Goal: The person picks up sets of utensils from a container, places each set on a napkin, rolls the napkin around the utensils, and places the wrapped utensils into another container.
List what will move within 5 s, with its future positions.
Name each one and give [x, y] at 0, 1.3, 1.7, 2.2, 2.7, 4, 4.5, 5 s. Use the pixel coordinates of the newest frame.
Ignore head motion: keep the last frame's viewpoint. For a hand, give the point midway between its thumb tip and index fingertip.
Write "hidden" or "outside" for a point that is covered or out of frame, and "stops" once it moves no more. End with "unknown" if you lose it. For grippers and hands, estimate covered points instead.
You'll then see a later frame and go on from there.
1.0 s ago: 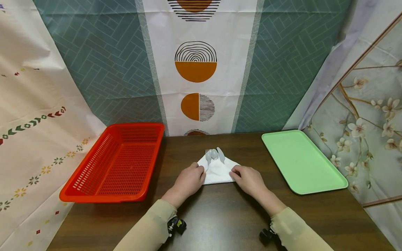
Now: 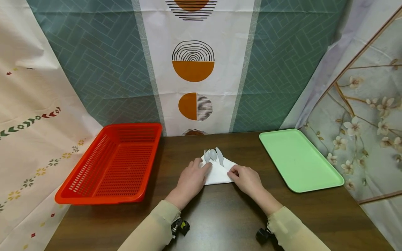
left hand: [205, 170] [220, 185] stops
right hand: [228, 175] [228, 176] [232, 177] [235, 177] [238, 176] [238, 179] stops

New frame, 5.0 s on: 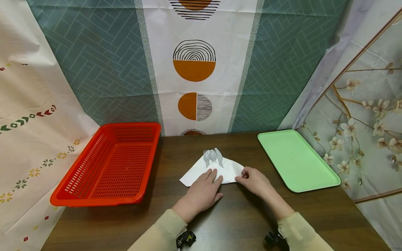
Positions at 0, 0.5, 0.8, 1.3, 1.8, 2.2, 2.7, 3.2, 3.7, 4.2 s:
left hand: [220, 187] [221, 187] [221, 187] [222, 187] [222, 187] [222, 186] [222, 186] [213, 188] stops
right hand: [237, 180] [236, 176] [232, 175] [233, 180] [234, 181] [229, 180] [225, 181] [225, 182] [222, 184] [220, 185]

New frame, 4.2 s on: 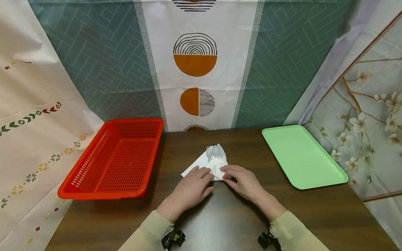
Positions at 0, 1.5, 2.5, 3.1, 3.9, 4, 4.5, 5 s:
left hand: [212, 183] [216, 183] [214, 182] [200, 174] [189, 175] [190, 174] [193, 176] [198, 172]
right hand: [222, 181] [222, 168] [218, 174] unknown

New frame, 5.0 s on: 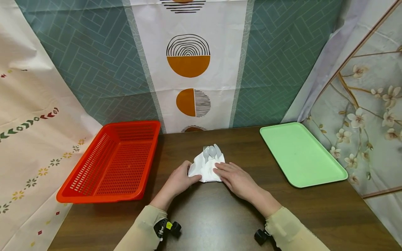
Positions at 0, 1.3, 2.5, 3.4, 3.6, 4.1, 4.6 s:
left hand: [195, 173] [204, 173] [211, 179] [213, 183] [213, 186] [212, 188] [209, 183]
right hand: [215, 175] [217, 182] [219, 186] [224, 188] [227, 182] [221, 181] [222, 181]

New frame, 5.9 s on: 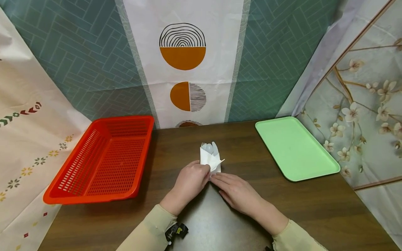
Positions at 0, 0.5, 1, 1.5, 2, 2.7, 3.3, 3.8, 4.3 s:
right hand: [213, 186] [213, 187] [225, 181] [219, 177] [219, 180] stops

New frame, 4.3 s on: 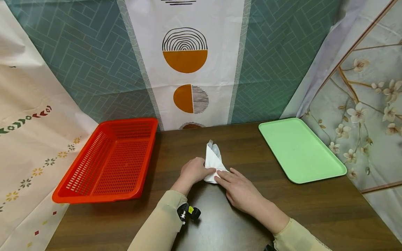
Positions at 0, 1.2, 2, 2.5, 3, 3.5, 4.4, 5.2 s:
white paper napkin: [214, 165] [211, 159] [204, 149] stops
gray plastic utensil set: [214, 155] [209, 146] [199, 136] [197, 133] stops
left hand: [209, 170] [211, 163] [205, 154] [204, 152] stops
right hand: [220, 184] [216, 179] [212, 162] [215, 159] [216, 156] [214, 152] stops

